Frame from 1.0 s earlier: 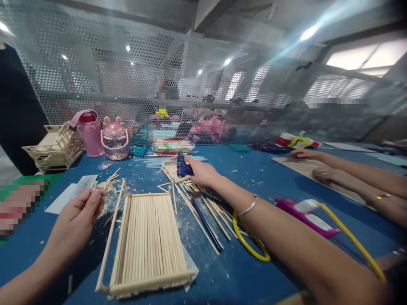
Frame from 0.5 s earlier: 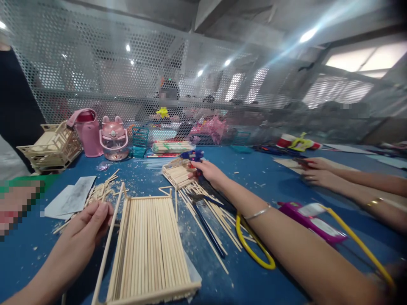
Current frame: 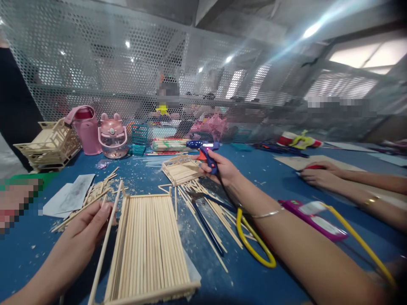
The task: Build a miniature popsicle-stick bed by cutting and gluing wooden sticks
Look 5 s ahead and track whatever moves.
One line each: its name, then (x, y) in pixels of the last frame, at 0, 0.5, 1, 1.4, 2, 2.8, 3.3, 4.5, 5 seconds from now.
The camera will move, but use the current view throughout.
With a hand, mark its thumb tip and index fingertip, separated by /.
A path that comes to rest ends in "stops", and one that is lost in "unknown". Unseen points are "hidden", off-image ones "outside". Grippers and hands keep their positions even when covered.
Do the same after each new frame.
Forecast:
blue hot glue gun: (206, 149) (228, 144) (254, 186) (238, 219) (205, 159) (183, 173) stops
scissors with red and yellow handles: (242, 213) (242, 213) (242, 213) (242, 213) (242, 213) (239, 225) (260, 287) (205, 231) (205, 231)
thin wooden stick: (104, 201) (103, 217) (104, 217) (103, 217) (102, 215) (102, 211) (96, 211) (99, 210) (102, 212)
left hand: (117, 204)/(116, 217) (127, 224)/(121, 222) (125, 222)/(120, 226) (125, 221)/(121, 225) (123, 218)/(119, 225) (122, 217)/(119, 221) (118, 212)/(116, 215) (118, 214)/(116, 216) (121, 214)/(118, 222)
right hand: (205, 150)/(196, 158) (225, 150)/(220, 150) (243, 198)/(246, 198) (225, 224)/(225, 221) (203, 165)/(205, 158) (223, 221)/(235, 223) (251, 274)/(258, 272) (245, 223)/(252, 236) (196, 178)/(192, 167)

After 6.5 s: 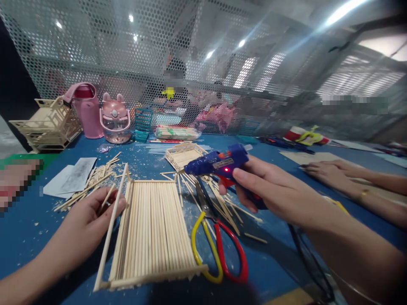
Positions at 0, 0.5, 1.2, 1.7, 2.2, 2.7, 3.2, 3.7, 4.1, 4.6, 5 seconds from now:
blue hot glue gun: (223, 164) (217, 163) (218, 162) (211, 157) (173, 170) (172, 170) (178, 173) (200, 137) (186, 148) stops
thin wooden stick: (108, 196) (109, 197) (110, 197) (112, 201) (111, 201) (110, 202) (110, 202) (109, 187) (108, 177) (155, 173) (167, 170)
left hand: (127, 201)/(122, 208) (129, 205)/(125, 209) (130, 203)/(125, 209) (132, 206)/(129, 199) (135, 206)/(129, 196) stops
right hand: (228, 170)/(224, 179) (224, 171)/(223, 179) (223, 171)/(223, 179) (215, 164)/(207, 171) (172, 175)/(169, 186) (170, 177)/(171, 186) (177, 183)/(176, 190) (205, 146)/(202, 133) (191, 158)/(188, 151) (180, 177)/(168, 164) (181, 168)/(177, 173)

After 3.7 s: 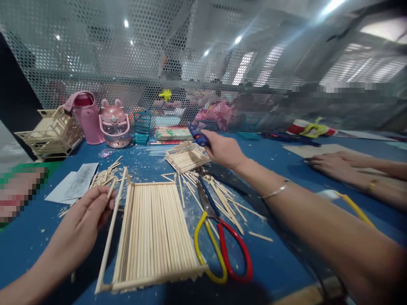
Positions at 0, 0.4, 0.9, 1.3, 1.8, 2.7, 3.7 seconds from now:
blue hot glue gun: (199, 136) (185, 148) stops
thin wooden stick: (110, 192) (108, 182) (152, 175) (164, 172) (151, 166) (153, 176) (153, 174)
right hand: (204, 145)/(201, 132) (191, 158)/(187, 151) (176, 178)/(164, 166) (177, 169)/(174, 174) (179, 166)/(181, 172) (177, 174)/(179, 181) (177, 170)/(177, 174)

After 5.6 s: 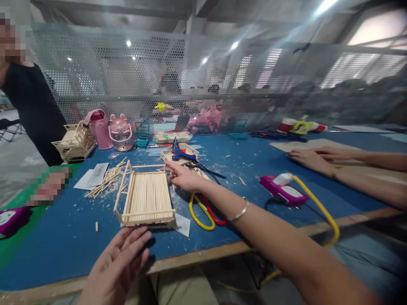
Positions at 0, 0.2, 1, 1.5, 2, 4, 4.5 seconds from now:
miniature wooden stick bed: (148, 195) (144, 194) (151, 183) (152, 178) (151, 181) (150, 185) (149, 180)
thin wooden stick: (148, 166) (155, 165) (173, 170) (174, 171) (172, 172) (172, 172) (165, 164)
left hand: (140, 240)/(133, 226) (130, 218)/(125, 210) (135, 179)/(138, 179) (169, 196)/(167, 194) (170, 195)/(173, 194) (99, 164)/(99, 162) (127, 185)/(129, 179)
right hand: (174, 183)/(159, 164) (174, 188)/(159, 173) (196, 213)/(189, 196) (185, 164)/(181, 165) (184, 181)/(176, 186) (189, 194)/(193, 195) (176, 181)/(177, 183)

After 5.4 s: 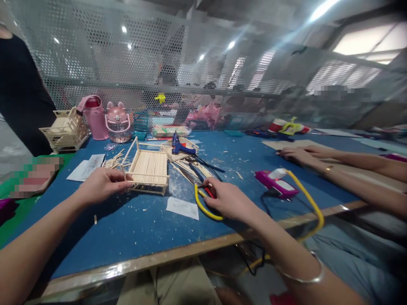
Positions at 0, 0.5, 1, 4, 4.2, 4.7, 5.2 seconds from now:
scissors with red and yellow handles: (202, 187) (217, 201) (206, 191) hidden (210, 194) stops
miniature wooden stick bed: (149, 167) (143, 163) (144, 160) (130, 138) (142, 149) (149, 159) (149, 161)
thin wooden stick: (153, 143) (142, 142) (142, 139) (123, 114) (135, 128) (149, 139) (148, 140)
left hand: (132, 183)/(125, 192) (132, 179)/(127, 185) (133, 178)/(127, 187) (114, 161)/(116, 160) (127, 167)/(127, 173) (137, 174)/(138, 174) (136, 177)/(136, 176)
right hand: (206, 196)/(203, 189) (225, 210)/(221, 205) (210, 194)/(208, 192) (133, 181)/(123, 176) (163, 187)/(155, 189) (176, 181)/(169, 183) (171, 181)/(172, 177)

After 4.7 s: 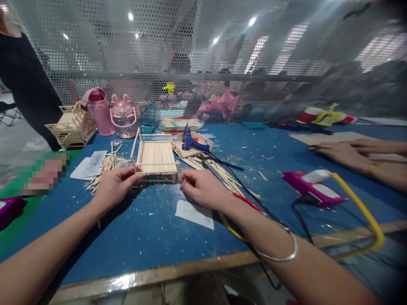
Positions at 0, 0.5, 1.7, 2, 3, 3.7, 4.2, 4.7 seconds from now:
scissors with red and yellow handles: (228, 208) (228, 208) (228, 208) (228, 208) (228, 208) (228, 208) (227, 194) (229, 150)
right hand: (186, 183)/(179, 185) (181, 183)/(182, 178) (217, 180)/(221, 182) (218, 179)/(220, 183) (205, 165)/(212, 168) (215, 166)/(221, 169) (246, 216)/(232, 205) (231, 169)/(218, 158)

